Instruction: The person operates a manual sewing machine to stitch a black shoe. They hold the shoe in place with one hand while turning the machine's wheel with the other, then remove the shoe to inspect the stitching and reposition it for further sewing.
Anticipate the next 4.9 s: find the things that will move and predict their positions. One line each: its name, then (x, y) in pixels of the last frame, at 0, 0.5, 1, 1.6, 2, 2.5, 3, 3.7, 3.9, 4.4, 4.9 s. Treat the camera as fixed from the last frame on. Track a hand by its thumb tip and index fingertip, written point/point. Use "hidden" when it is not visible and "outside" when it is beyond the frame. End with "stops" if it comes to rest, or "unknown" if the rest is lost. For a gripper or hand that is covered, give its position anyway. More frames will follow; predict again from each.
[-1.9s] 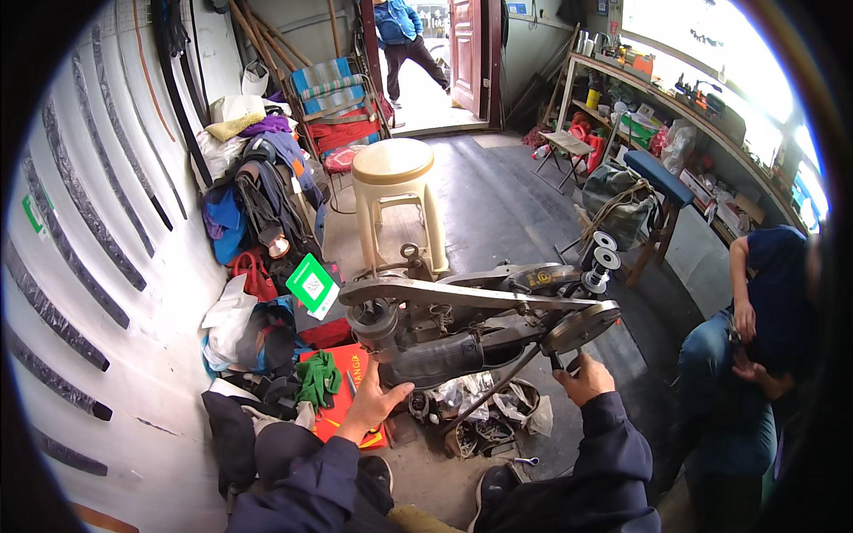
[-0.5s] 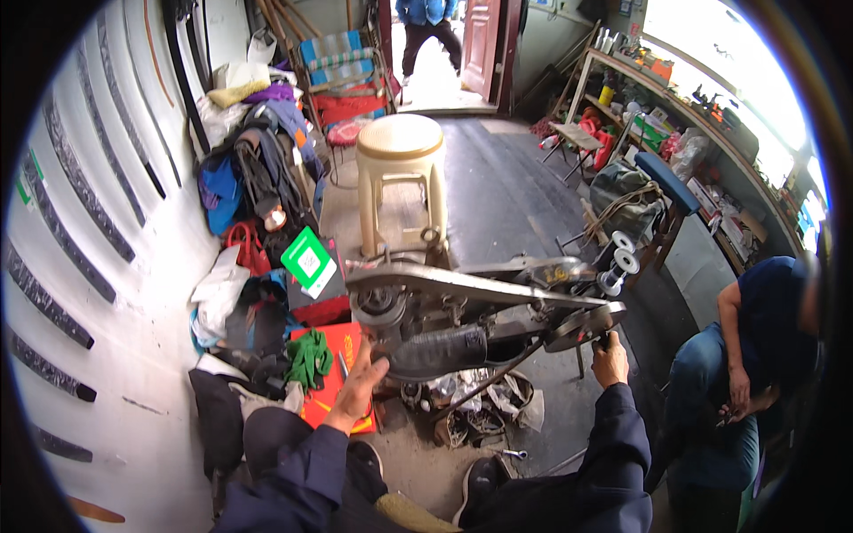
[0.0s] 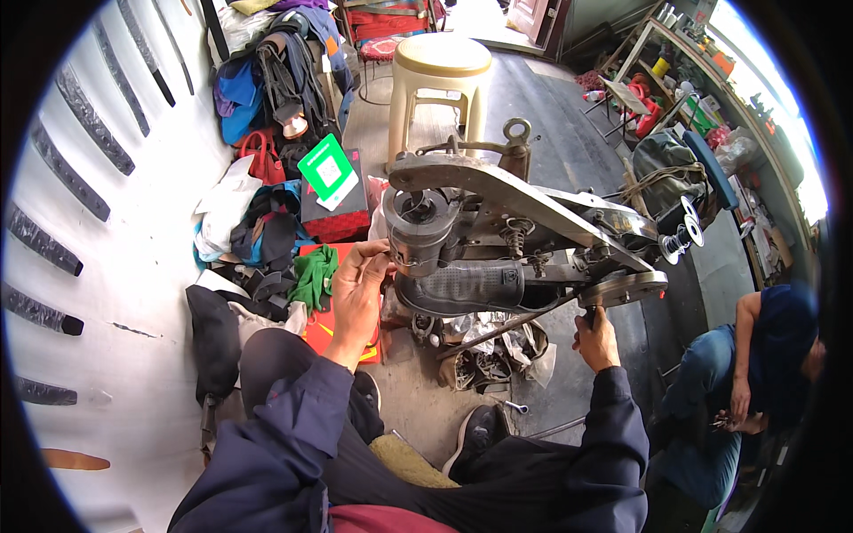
left hand: (382, 258)/(390, 249) (399, 280)/(416, 267) (399, 278)/(422, 272) (394, 274)/(416, 269) (394, 273)/(415, 266) (394, 270)/(411, 267) (396, 268)/(414, 263) (396, 265)/(412, 270) (392, 264)/(411, 268) (396, 265)/(394, 249) (397, 272)/(397, 255)
right hand: (580, 319)/(585, 312) (574, 317)/(578, 318) (643, 302)/(643, 303) (652, 292)/(650, 298) (588, 309)/(588, 308) (574, 317)/(577, 313) (595, 313)/(594, 315) (577, 319)/(578, 318) (631, 293)/(629, 298) (577, 321)/(581, 309) (573, 320)/(579, 307)

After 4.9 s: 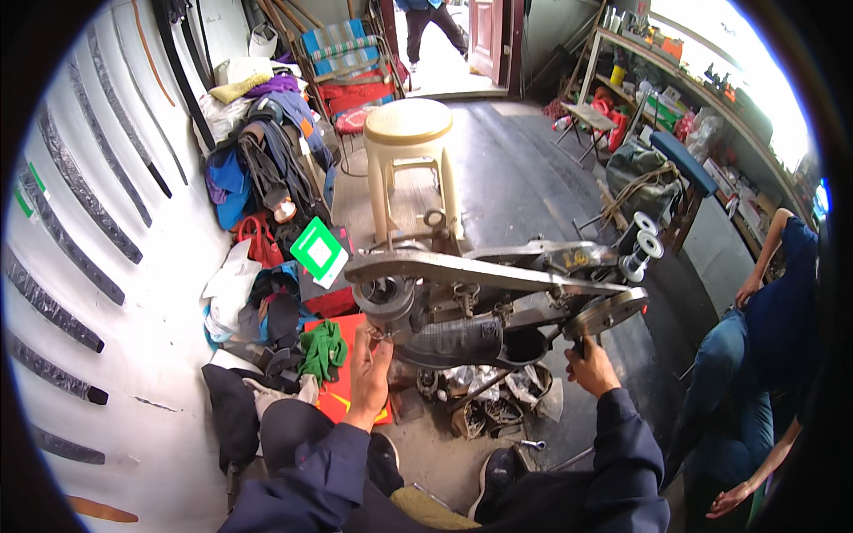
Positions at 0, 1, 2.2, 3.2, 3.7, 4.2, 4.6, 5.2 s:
left hand: (388, 340)/(387, 324) (385, 338)/(401, 327) (390, 337)/(405, 333) (390, 333)/(407, 331) (386, 333)/(401, 314) (376, 332)/(376, 322) (387, 343)/(372, 317) (417, 348)/(415, 322)
right hand: (569, 353)/(573, 339) (632, 319)/(636, 324) (632, 311)/(631, 318) (580, 352)/(587, 332) (577, 349)/(580, 341) (579, 349)/(582, 334) (578, 344)/(580, 345) (582, 339)/(583, 343)

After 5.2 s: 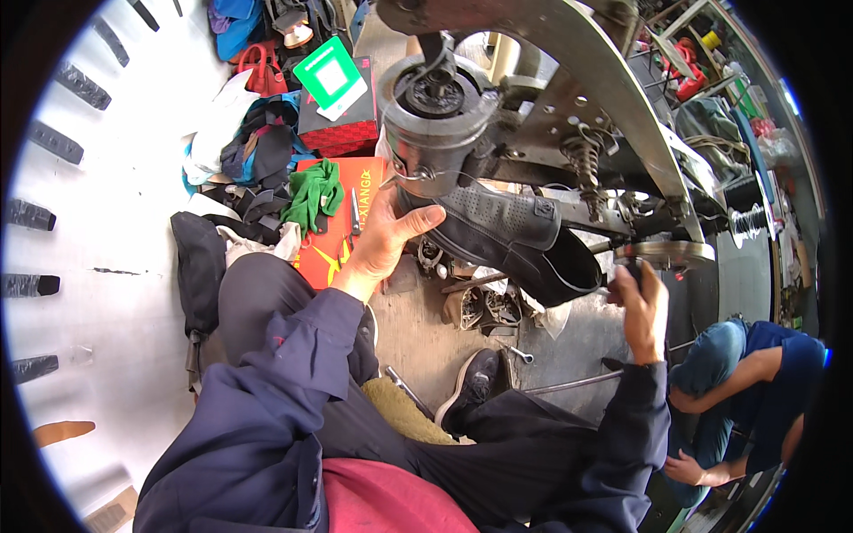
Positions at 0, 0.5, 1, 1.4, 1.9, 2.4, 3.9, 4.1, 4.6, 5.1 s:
black leather shoe: (500, 237) (496, 234) (496, 237) (474, 223) (461, 233) (495, 234) stops
left hand: (441, 212)/(442, 177) (444, 212)/(434, 166) (445, 208)/(432, 161) (440, 247)/(385, 167) (459, 258)/(393, 174) (483, 256)/(482, 159) (458, 229)/(428, 156) (457, 231)/(428, 154) (456, 226)/(428, 157) (456, 228)/(442, 160)
right hand: (628, 268)/(624, 272) (644, 273)/(643, 278) (692, 268)/(688, 273) (613, 272)/(613, 274) (618, 271)/(618, 275) (620, 270)/(620, 275) (617, 268)/(614, 274) (686, 263)/(679, 266) (619, 268)/(617, 274) (656, 269)/(655, 274)

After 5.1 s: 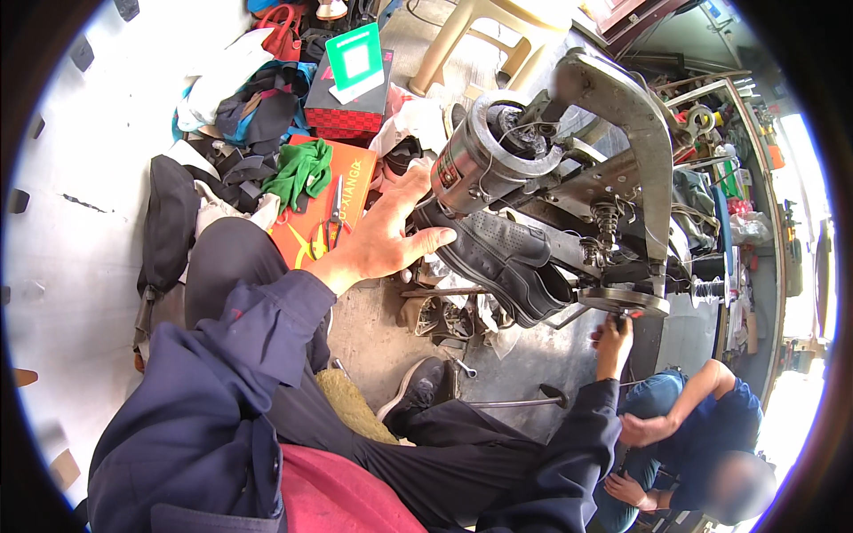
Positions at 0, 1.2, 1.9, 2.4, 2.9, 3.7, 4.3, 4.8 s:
left hand: (453, 240)/(452, 173) (423, 207)/(447, 180) (418, 193)/(450, 184) (432, 203)/(458, 193) (439, 229)/(458, 193) (439, 230)/(461, 193) (442, 221)/(454, 190) (440, 228)/(456, 189)
right hand: (610, 311)/(608, 316) (633, 316)/(632, 316) (612, 312)/(611, 315) (624, 308)/(618, 311) (582, 309)/(578, 314) (640, 313)/(637, 312) (626, 311)/(623, 311) (590, 309)/(586, 312)

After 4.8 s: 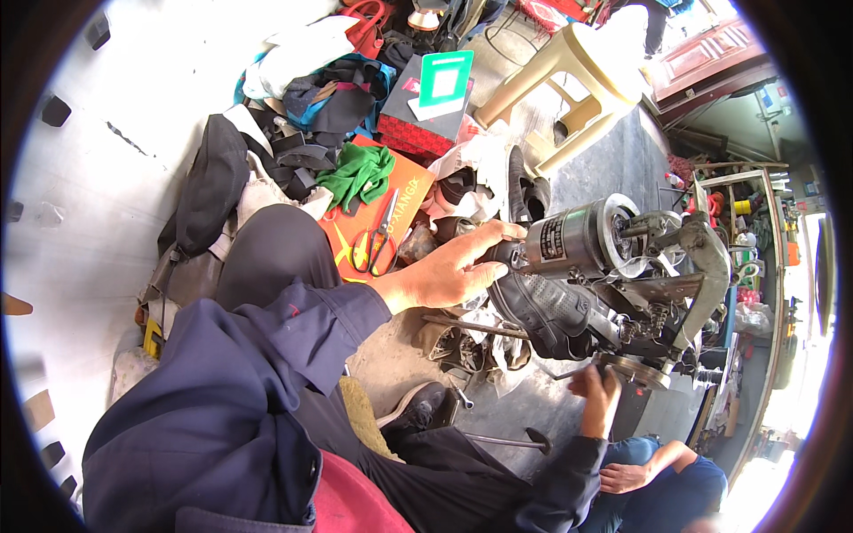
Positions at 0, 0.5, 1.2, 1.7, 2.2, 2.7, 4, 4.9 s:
black leather shoe: (546, 309) (542, 308) (541, 304) (538, 306) (535, 303) (535, 300) (536, 301) (519, 286)
left hand: (501, 275)/(523, 242) (499, 278)/(524, 242) (500, 240)/(522, 240) (492, 228)/(508, 232) (490, 224)/(516, 245) (497, 227)/(515, 237) (491, 236)/(510, 243) (484, 284)/(500, 233)
right hand: (598, 370)/(593, 372) (588, 369)/(586, 375) (582, 365)/(578, 371) (610, 371)/(608, 372) (591, 367)/(590, 367) (637, 382)/(638, 380) (640, 386)/(640, 383) (550, 331)/(550, 324)

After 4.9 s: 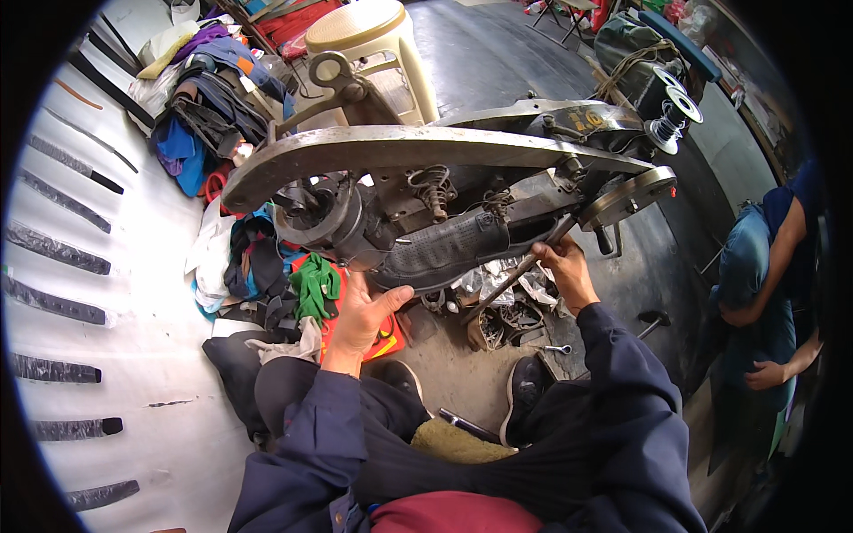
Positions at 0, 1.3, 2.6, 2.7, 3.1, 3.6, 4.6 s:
left hand: (410, 289)/(390, 242) (414, 288)/(390, 248) (343, 249)/(372, 230) (358, 257)/(391, 239) (374, 250)/(414, 235) (377, 254)/(411, 235) (366, 251)/(406, 234)
right hand: (536, 244)/(540, 236) (661, 195)/(664, 198) (586, 241)/(590, 245) (587, 242)/(589, 244) (602, 229)/(600, 225) (613, 232)/(612, 228) (662, 195)/(659, 193)

